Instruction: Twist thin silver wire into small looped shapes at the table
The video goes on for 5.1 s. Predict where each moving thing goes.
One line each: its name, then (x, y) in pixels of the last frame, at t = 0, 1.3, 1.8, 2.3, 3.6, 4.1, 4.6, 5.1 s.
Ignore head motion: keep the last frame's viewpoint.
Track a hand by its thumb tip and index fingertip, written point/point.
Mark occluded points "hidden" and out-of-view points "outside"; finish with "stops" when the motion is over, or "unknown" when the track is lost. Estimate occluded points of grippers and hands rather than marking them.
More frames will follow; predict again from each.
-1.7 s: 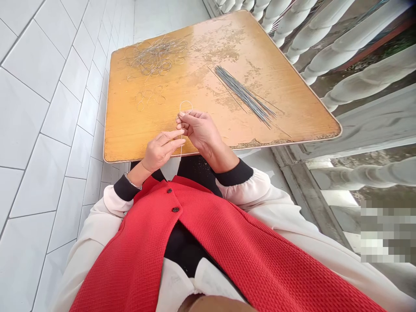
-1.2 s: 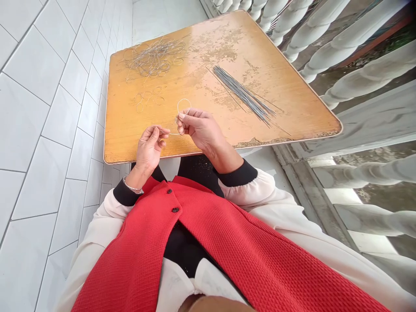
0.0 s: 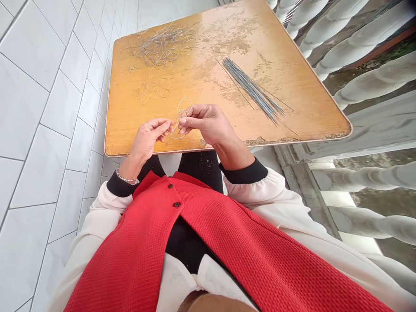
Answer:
thin looped silver wire: (179, 120) (179, 120) (179, 119) (180, 119) (175, 124) (174, 128) (171, 132) (178, 124)
left hand: (172, 121)/(172, 125) (171, 119)/(172, 122) (173, 114)/(169, 118) (175, 114)/(171, 119) (172, 114)/(167, 125) (164, 112)/(172, 117) (169, 117)/(173, 120) (172, 129)/(169, 131)
right hand: (172, 121)/(182, 122) (171, 121)/(180, 121) (175, 123)/(179, 122) (178, 109)/(179, 121) (170, 119)/(174, 126) (172, 117)/(172, 125) (166, 128)/(170, 136) (176, 111)/(176, 122)

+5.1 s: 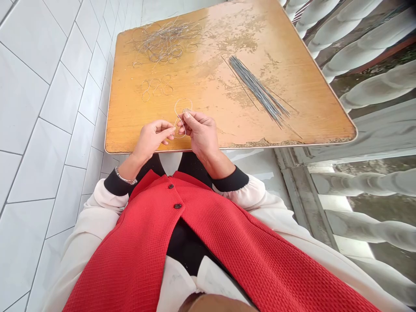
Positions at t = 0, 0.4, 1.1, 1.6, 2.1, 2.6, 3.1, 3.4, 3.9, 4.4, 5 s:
thin looped silver wire: (181, 122) (181, 121) (181, 124) (178, 127) (176, 130) (177, 132) (179, 131) (177, 132) (176, 132) stops
left hand: (174, 127)/(172, 129) (176, 128)/(174, 130) (174, 129)/(174, 131) (175, 130)/(173, 130) (173, 127)/(172, 132) (180, 132)/(176, 137) (180, 133)/(175, 138) (177, 133)/(174, 137) (175, 136)/(171, 135) (174, 132)/(170, 132) (173, 126)/(170, 126)
right hand: (179, 109)/(179, 120) (177, 113)/(178, 123) (178, 125)/(177, 124) (175, 128)/(178, 132) (177, 131)/(177, 132) (185, 121)/(170, 115) (183, 120)/(173, 116) (182, 120)/(180, 122) (175, 122)/(180, 128) (176, 120)/(177, 126) (172, 135)/(174, 131)

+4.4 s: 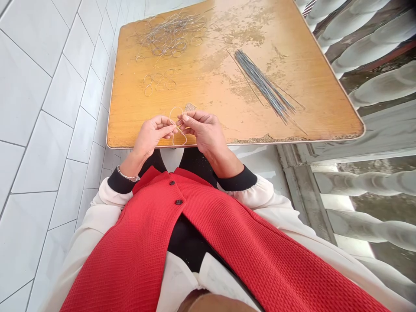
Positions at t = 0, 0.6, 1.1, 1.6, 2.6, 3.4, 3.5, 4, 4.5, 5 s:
left hand: (176, 127)/(172, 127) (175, 121)/(173, 120) (176, 114)/(173, 120) (181, 118)/(183, 115) (177, 115)/(175, 122) (180, 118)/(176, 127) (179, 118)/(176, 126) (178, 119)/(174, 127) (183, 113)/(175, 126) (179, 116)/(174, 125)
right hand: (179, 114)/(179, 121) (174, 129)/(177, 126) (172, 133)/(172, 129) (174, 130)/(175, 134) (172, 134)/(175, 129) (176, 131)/(179, 132) (175, 130)/(179, 132) (172, 130)/(178, 133) (173, 129)/(180, 131) (180, 123)/(182, 125)

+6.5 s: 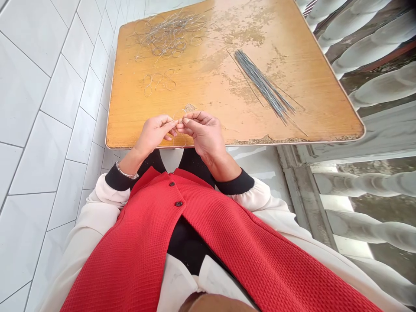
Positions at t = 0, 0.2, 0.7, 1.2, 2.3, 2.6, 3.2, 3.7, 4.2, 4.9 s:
left hand: (179, 120)/(175, 129) (178, 119)/(175, 129) (180, 119)/(177, 128) (181, 124)/(178, 129) (180, 126)/(176, 124) (178, 116)/(174, 128) (179, 117)/(175, 128) (179, 116)/(177, 130) (178, 118)/(180, 135) (166, 110)/(180, 130)
right hand: (179, 118)/(185, 120) (179, 120)/(186, 120) (180, 118)/(185, 121) (180, 118)/(187, 119) (181, 120)/(186, 119) (175, 121)/(180, 121) (179, 115)/(176, 111) (175, 127)/(174, 104) (176, 127)/(173, 113) (186, 116)/(179, 120)

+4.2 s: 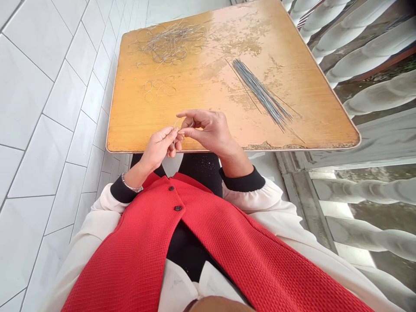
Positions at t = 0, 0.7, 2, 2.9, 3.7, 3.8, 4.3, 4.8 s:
thin looped silver wire: (178, 130) (176, 128) (180, 126) (183, 126) (175, 125) (174, 124) (173, 122) (176, 127)
left hand: (179, 124)/(180, 140) (167, 115)/(181, 135) (176, 129)/(181, 129) (175, 128)/(182, 128) (180, 112)/(176, 119) (178, 110)/(173, 118) (172, 105)/(169, 114) (175, 107)/(174, 115)
right hand: (176, 132)/(174, 118) (186, 122)/(180, 126) (179, 120)/(181, 130) (181, 119)/(178, 129) (167, 133)/(177, 137) (168, 130)/(176, 134) (169, 126)/(177, 128) (169, 138)/(173, 129)

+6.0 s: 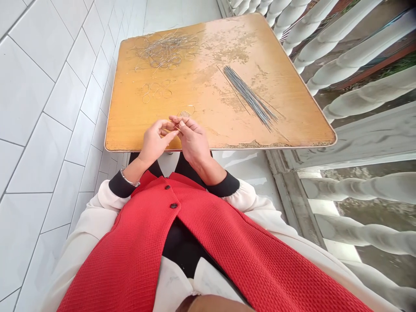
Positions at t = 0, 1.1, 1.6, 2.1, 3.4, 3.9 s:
thin looped silver wire: (177, 127) (177, 133) (179, 130) (177, 133) (175, 135) (175, 132)
left hand: (177, 134)/(173, 129) (173, 137)/(173, 139) (173, 135)/(172, 137) (171, 126)/(174, 134) (174, 134)/(172, 138) (173, 132)/(173, 135)
right hand: (178, 120)/(174, 122) (189, 113)/(174, 115) (190, 112)/(175, 116) (190, 115)/(174, 119) (178, 124)/(179, 128) (179, 124)/(176, 128)

